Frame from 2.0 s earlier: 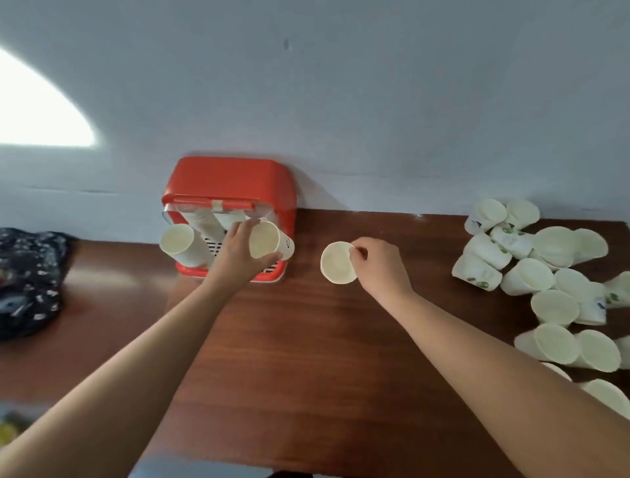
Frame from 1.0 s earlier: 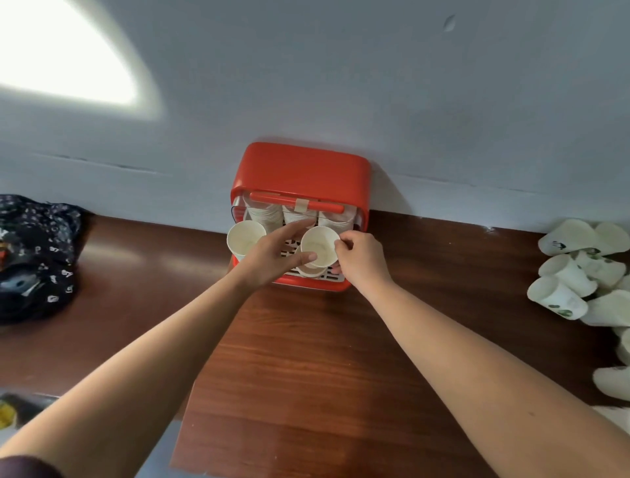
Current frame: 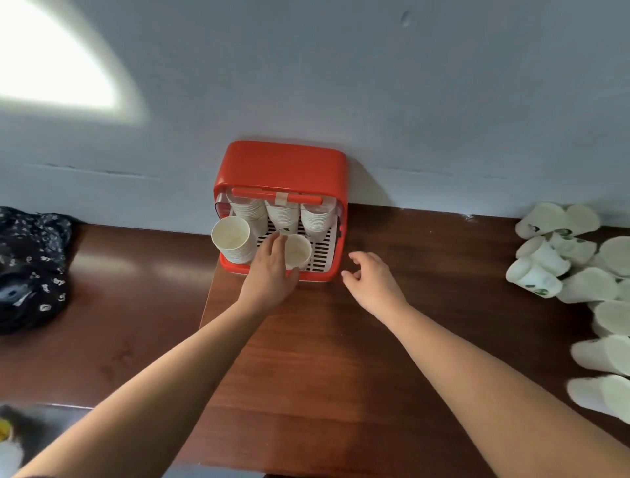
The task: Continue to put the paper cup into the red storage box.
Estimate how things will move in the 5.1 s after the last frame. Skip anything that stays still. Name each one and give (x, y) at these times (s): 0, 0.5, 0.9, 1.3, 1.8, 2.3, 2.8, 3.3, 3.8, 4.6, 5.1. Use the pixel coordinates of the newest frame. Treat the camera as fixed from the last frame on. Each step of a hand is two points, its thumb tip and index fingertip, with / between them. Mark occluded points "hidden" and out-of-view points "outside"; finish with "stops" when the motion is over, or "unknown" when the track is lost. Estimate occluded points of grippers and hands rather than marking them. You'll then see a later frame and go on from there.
white paper cup with dark print: (600, 395) (600, 395) (600, 395) (610, 391) (596, 391) (460, 288) (284, 243) (301, 249) hidden hidden hidden
white paper cup: outside outside outside outside outside (552, 296) (359, 243) (336, 236) (298, 250) (289, 251) (289, 251)
left hand: (296, 270)/(284, 241) (529, 334)/(519, 315) outside outside/(626, 373) outside/(619, 371) (504, 314)/(466, 274) (303, 255)/(278, 225) (305, 261)/(291, 226) (283, 247)/(281, 234) (327, 271)/(319, 264) (548, 253)/(533, 236)
right hand: (343, 270)/(349, 252) (612, 359)/(616, 333) outside outside outside (582, 326)/(603, 276) (362, 264)/(379, 222) (332, 250)/(347, 212) (297, 265)/(302, 226) (398, 280)/(406, 254) (619, 276)/(627, 256)

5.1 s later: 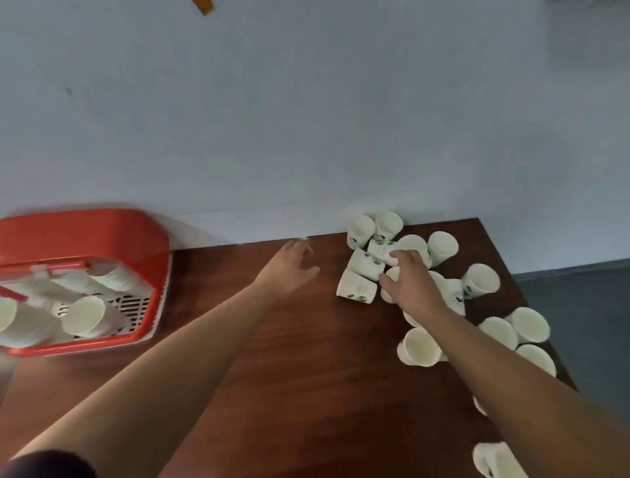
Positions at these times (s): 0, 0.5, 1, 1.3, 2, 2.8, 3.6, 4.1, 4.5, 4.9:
paper cup with green leaf print: (356, 287) (360, 287) (337, 279) (295, 271) (88, 306) (95, 315) hidden hidden hidden hidden
paper cup with green leaf print: (365, 264) (365, 264) (365, 264) (350, 274) (197, 276) (115, 296) (84, 315) (93, 315) stops
left hand: (318, 268)/(311, 254) (358, 298)/(350, 267) (340, 291)/(329, 267) (297, 280)/(282, 260) (113, 314)/(75, 287) (98, 336)/(82, 288) (60, 326)/(62, 302) (56, 325)/(57, 311) (83, 352)/(79, 345) (324, 377)/(312, 355)
right hand: (382, 276)/(391, 255) (396, 263)/(411, 232) (377, 264)/(382, 247) (356, 278)/(352, 253) (183, 288)/(196, 245) (88, 310)/(107, 275) (68, 333)/(74, 295) (77, 335)/(93, 294) (171, 340)/(190, 305) (431, 387)/(439, 355)

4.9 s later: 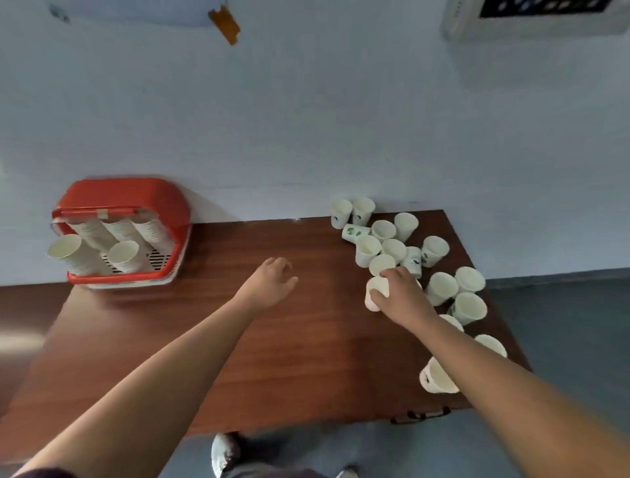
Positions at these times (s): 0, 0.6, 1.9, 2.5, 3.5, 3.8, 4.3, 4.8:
white paper cup: (377, 293) (387, 293) (307, 266) (103, 247) (126, 255) hidden hidden hidden
white paper cup with dark print: (438, 376) (439, 374) (354, 283) (185, 240) (135, 237) (136, 254) stops
left hand: (296, 278)/(289, 269) (399, 311)/(385, 281) (311, 275)/(305, 269) (119, 253)/(83, 236) (114, 268)/(114, 242) (110, 249)/(117, 243) (115, 262)/(110, 258) (226, 257)/(224, 253)
right hand: (372, 291)/(382, 275) (456, 376)/(479, 355) (355, 290)/(369, 264) (168, 244)/(184, 217) (109, 243)/(123, 216) (123, 258)/(128, 234) (132, 262)/(144, 241) (289, 253)/(304, 239)

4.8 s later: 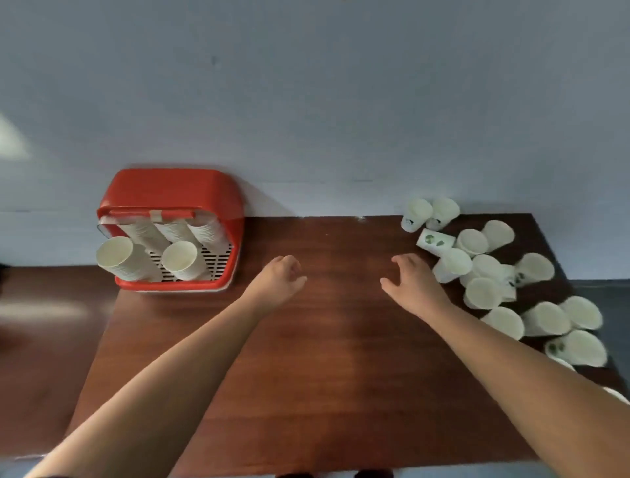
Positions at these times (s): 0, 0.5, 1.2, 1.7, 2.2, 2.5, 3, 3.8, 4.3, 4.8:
white paper cup: (482, 293) (482, 293) (487, 294) (466, 273) (253, 251) (161, 245) (181, 256) hidden hidden hidden
white paper cup: (503, 323) (503, 323) (502, 324) (490, 302) (325, 260) (239, 243) (195, 231) (182, 254) (185, 258) (185, 258)
left hand: (304, 278)/(298, 270) (490, 297)/(479, 277) (480, 313)/(491, 292) (465, 282)/(468, 280) (261, 262)/(244, 231) (179, 254)/(154, 227) (190, 273)/(173, 236) (178, 264)/(171, 246) (228, 302)/(219, 292) (512, 342)/(491, 319)
right hand: (382, 279)/(395, 259) (552, 326)/(566, 306) (500, 340)/(507, 307) (492, 309)/(497, 278) (322, 268)/(329, 233) (233, 253)/(245, 221) (188, 246)/(200, 210) (181, 267)/(189, 237) (298, 287)/(308, 266) (625, 366)/outside

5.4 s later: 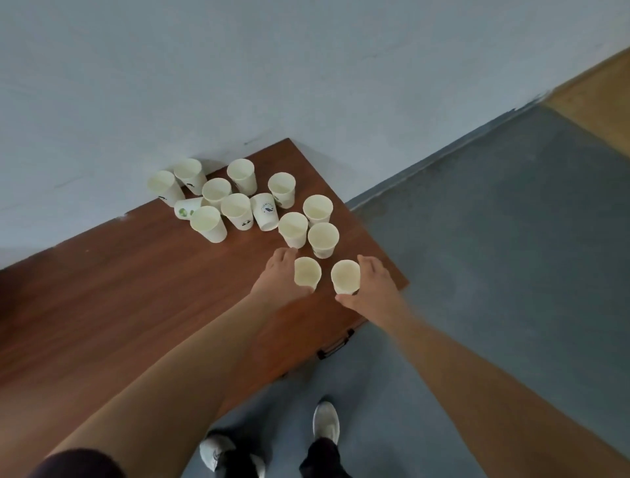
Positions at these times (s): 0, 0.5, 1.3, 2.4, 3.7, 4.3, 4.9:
white paper cup: (307, 273) (292, 272) outside outside hidden hidden hidden
white paper cup: (345, 277) (326, 275) outside outside outside outside outside
left hand: (313, 291)/(295, 250) (298, 287)/(285, 253) outside outside outside outside outside
right hand: (336, 297)/(362, 255) (322, 285)/(332, 257) outside outside outside outside outside

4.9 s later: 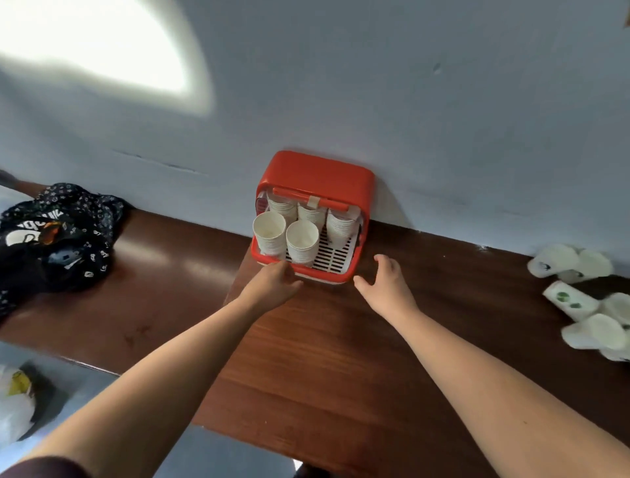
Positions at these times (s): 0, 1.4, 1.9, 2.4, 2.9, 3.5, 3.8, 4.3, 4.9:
white paper cup: (594, 333) (603, 335) (575, 305) (393, 255) (350, 251) (343, 255) hidden hidden hidden
white paper cup with dark print: hidden outside outside (523, 281) (420, 252) (377, 235) (350, 241) (338, 247) hidden
left hand: (300, 282)/(293, 277) (618, 355)/(611, 316) (591, 322)/(573, 281) (404, 270)/(378, 239) (356, 265)/(338, 238) (333, 249)/(328, 237) (315, 249)/(300, 213) (313, 244)/(298, 217) (366, 266)/(356, 256)
right hand: (356, 276)/(376, 255) outside outside (470, 286)/(481, 257) (401, 266)/(420, 240) (364, 257)/(379, 229) (340, 264)/(351, 232) (336, 270)/(342, 241) (418, 277)/(431, 263)

